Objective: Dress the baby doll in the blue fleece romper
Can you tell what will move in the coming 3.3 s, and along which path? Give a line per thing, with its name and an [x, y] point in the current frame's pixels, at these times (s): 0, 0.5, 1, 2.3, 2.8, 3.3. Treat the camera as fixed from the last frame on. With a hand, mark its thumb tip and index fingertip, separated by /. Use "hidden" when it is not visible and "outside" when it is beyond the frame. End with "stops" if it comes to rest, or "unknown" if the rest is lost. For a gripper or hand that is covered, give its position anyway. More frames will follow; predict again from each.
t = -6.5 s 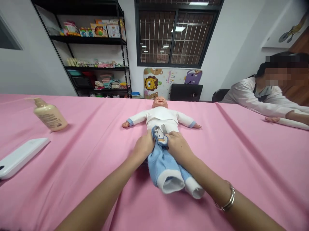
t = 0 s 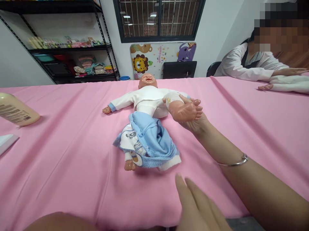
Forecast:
blue fleece romper: [147, 141] [155, 140] [162, 139] [159, 127] [157, 130] [155, 129]
baby doll in white top: [149, 103] [149, 99] [149, 95] [151, 99] [152, 99] [149, 100]

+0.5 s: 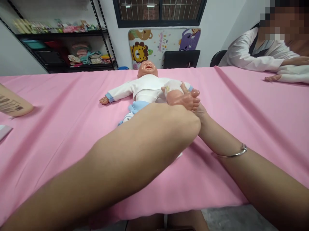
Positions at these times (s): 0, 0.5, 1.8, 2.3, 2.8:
blue fleece romper: [154, 132] [162, 131] [159, 119] [156, 122] [155, 121]

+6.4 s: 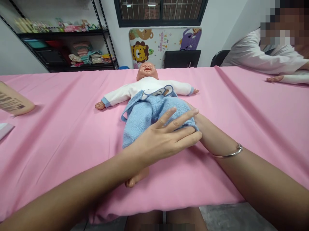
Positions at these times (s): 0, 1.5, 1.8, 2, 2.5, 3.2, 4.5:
blue fleece romper: [154, 110] [150, 108] [152, 99] [154, 101] [158, 111] [158, 112] [157, 116]
left hand: [179, 136]/[196, 137] [187, 138]/[191, 140] [183, 129]/[187, 120] [182, 131]/[186, 124] [189, 154]/[201, 161] [144, 100]/[140, 93] [135, 95]/[135, 98]

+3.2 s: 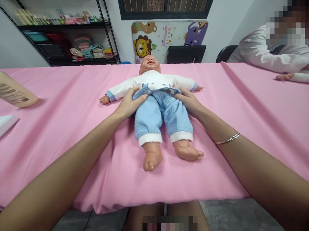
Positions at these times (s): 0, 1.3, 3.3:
left hand: [147, 95]/[143, 88] [138, 89]/[138, 93] unknown

